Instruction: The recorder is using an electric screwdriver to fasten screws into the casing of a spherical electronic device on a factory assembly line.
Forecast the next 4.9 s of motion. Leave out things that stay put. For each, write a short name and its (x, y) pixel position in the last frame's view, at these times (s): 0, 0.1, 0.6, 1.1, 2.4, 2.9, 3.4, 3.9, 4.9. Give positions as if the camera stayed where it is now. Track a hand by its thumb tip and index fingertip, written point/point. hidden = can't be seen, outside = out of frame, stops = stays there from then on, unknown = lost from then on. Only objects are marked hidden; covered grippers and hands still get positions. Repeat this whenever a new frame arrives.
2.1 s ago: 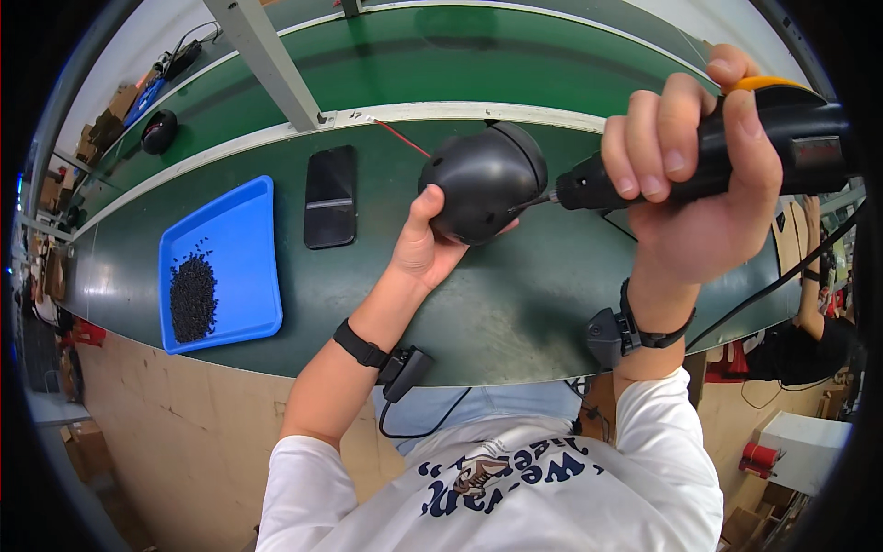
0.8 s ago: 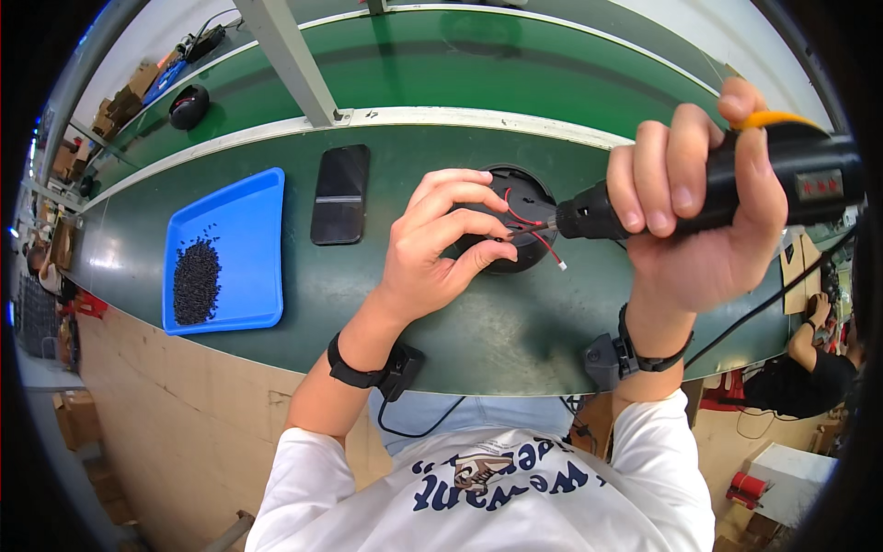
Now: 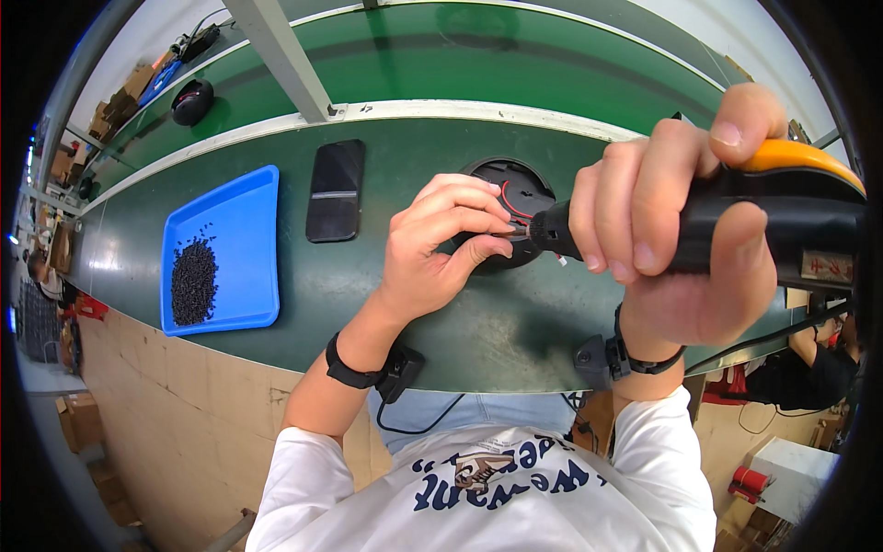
black spherical device casing with red wires: (501, 215) (501, 215) (507, 209) (493, 188) (478, 198) (479, 203) (486, 189) (493, 196) (503, 207)
black electric screwdriver with orange trigger: (717, 225) (723, 222) (756, 206) (751, 216) (650, 154) (657, 169) (800, 231) (752, 202) (727, 208)
left hand: (512, 254)/(502, 230) (519, 277)/(512, 206) (503, 268)/(490, 147) (440, 203)/(482, 165) (420, 184)/(479, 167) (412, 186)/(483, 171) (408, 188)/(470, 156) (426, 198)/(473, 161) (492, 237)/(475, 149)
right hand: (775, 207)/(729, 103) (769, 216)/(726, 106) (839, 199)/(810, 119) (840, 211)/(807, 108) (614, 142)/(593, 88) (612, 159)/(597, 96) (800, 171)/(782, 150) (733, 175)/(730, 175) (820, 222)/(762, 113)

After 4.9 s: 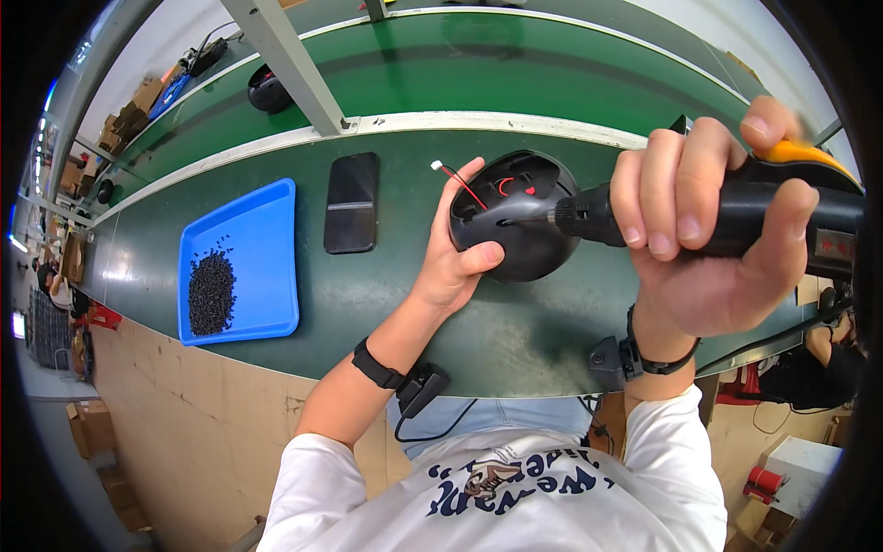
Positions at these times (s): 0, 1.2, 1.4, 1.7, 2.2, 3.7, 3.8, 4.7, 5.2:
black spherical device casing with red wires: (515, 217) (520, 241) (521, 245) (508, 220) (497, 220) (513, 254) (513, 254) (501, 245) (490, 198)
black electric screwdriver with orange trigger: (724, 214) (666, 267) (688, 289) (809, 253) (771, 211) (783, 279) (783, 275) (756, 230) (797, 208)
right hand: (815, 221)/(755, 121) (704, 291)/(689, 194) (688, 303)/(680, 189) (822, 222)/(805, 191) (746, 182)/(744, 182) (725, 244)/(751, 183) (718, 246)/(746, 189) (688, 206)/(709, 146) (824, 229)/(821, 182)

